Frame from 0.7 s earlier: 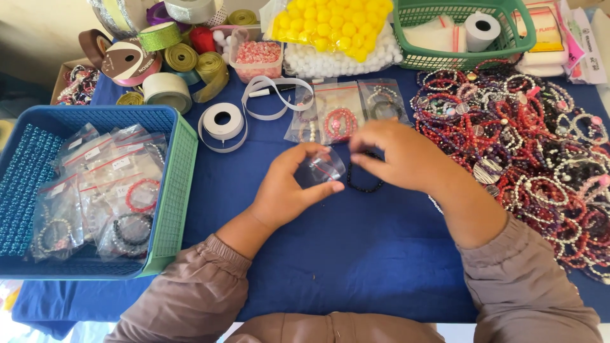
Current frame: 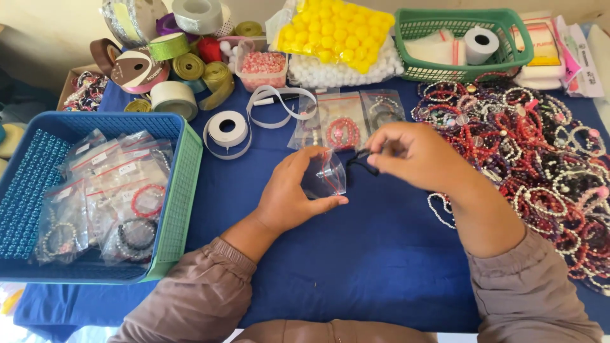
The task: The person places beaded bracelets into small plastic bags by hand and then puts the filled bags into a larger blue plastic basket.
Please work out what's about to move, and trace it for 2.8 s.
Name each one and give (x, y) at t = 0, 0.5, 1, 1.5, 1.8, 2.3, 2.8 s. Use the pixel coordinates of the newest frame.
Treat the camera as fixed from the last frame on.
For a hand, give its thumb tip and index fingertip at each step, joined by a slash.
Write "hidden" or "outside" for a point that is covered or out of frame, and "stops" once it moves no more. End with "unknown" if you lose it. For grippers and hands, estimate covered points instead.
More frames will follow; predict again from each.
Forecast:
small clear plastic zip bag: (325, 175) (332, 179) (343, 182) (345, 182) (342, 182) stops
black beaded bracelet: (364, 161) (388, 145) (390, 153) (382, 156) (377, 157) (377, 159) (381, 150)
left hand: (344, 203)/(325, 152) (352, 208)/(334, 159) (363, 209)/(347, 162) (366, 214)/(351, 162) (360, 214)/(348, 157) (360, 216)/(348, 155) (355, 216)/(351, 158)
right hand: (372, 162)/(375, 156) (410, 126)/(408, 123) (414, 131)/(412, 126) (417, 134)/(410, 128) (416, 130)/(406, 123) (430, 133)/(417, 125) (428, 116)/(418, 110)

